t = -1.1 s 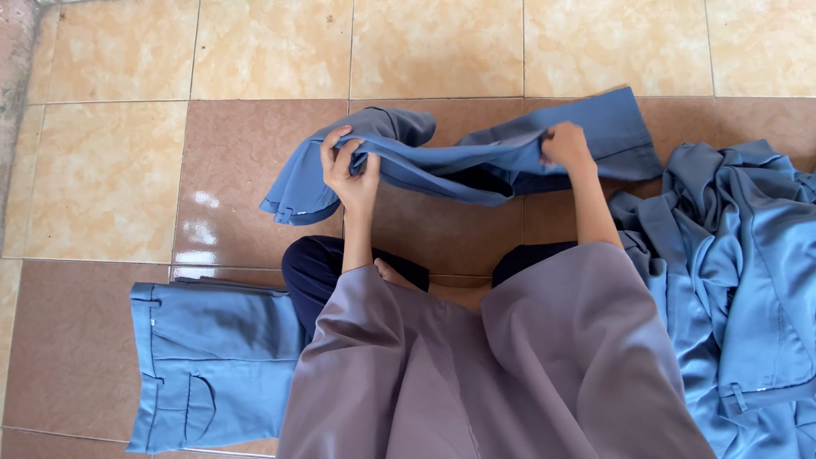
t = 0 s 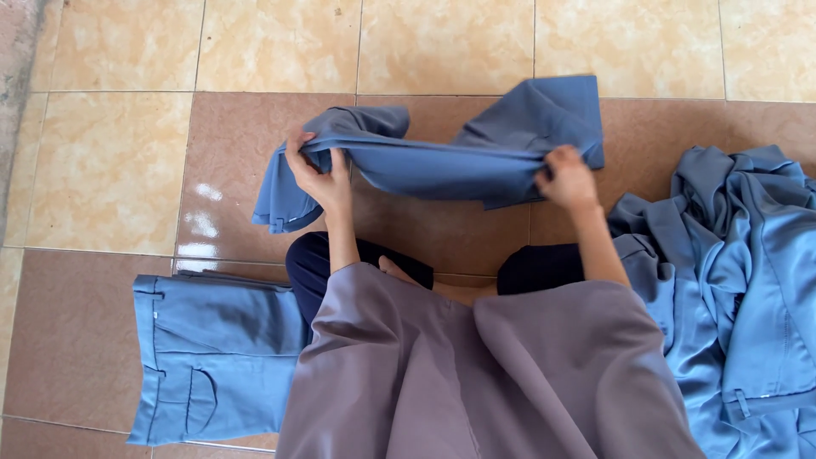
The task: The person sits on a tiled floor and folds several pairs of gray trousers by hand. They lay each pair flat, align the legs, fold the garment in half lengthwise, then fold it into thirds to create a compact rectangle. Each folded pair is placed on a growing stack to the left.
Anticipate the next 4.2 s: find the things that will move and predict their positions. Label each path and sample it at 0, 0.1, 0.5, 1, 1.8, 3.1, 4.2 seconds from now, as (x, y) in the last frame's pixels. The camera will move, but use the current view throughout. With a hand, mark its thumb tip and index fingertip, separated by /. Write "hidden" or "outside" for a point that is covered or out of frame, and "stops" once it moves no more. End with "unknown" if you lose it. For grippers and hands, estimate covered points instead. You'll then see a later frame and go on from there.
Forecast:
blue-gray trousers: (440, 166) (446, 161) (449, 174) (456, 180) (448, 125) (411, 141) (408, 147)
left hand: (329, 138)/(304, 136) (328, 141)/(308, 123) (327, 142)/(332, 128) (323, 147)/(320, 148) (320, 177)/(318, 156) (357, 191)/(350, 175) (407, 210)/(401, 184)
right hand: (541, 175)/(548, 166) (596, 145)/(604, 145) (586, 184)/(591, 183) (563, 193)/(568, 189) (584, 185)/(587, 177) (518, 196)/(531, 193) (556, 156)/(563, 155)

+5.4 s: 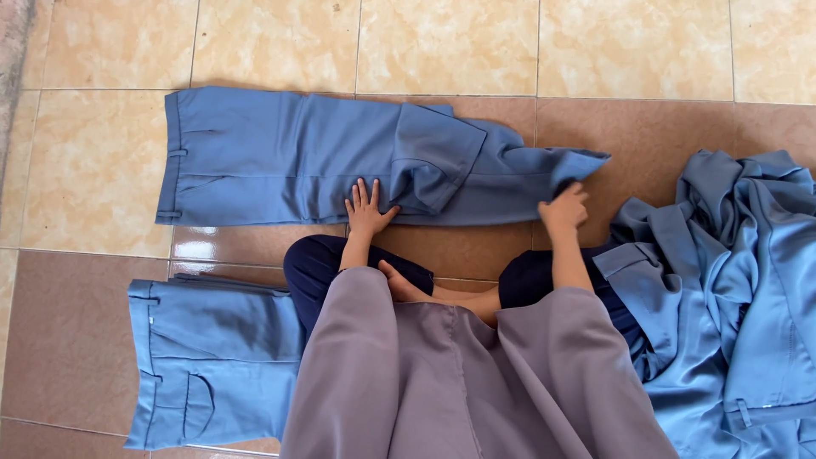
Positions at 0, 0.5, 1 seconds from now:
right hand: (540, 204)/(579, 189) (585, 139)/(592, 140) (599, 211)/(620, 208)

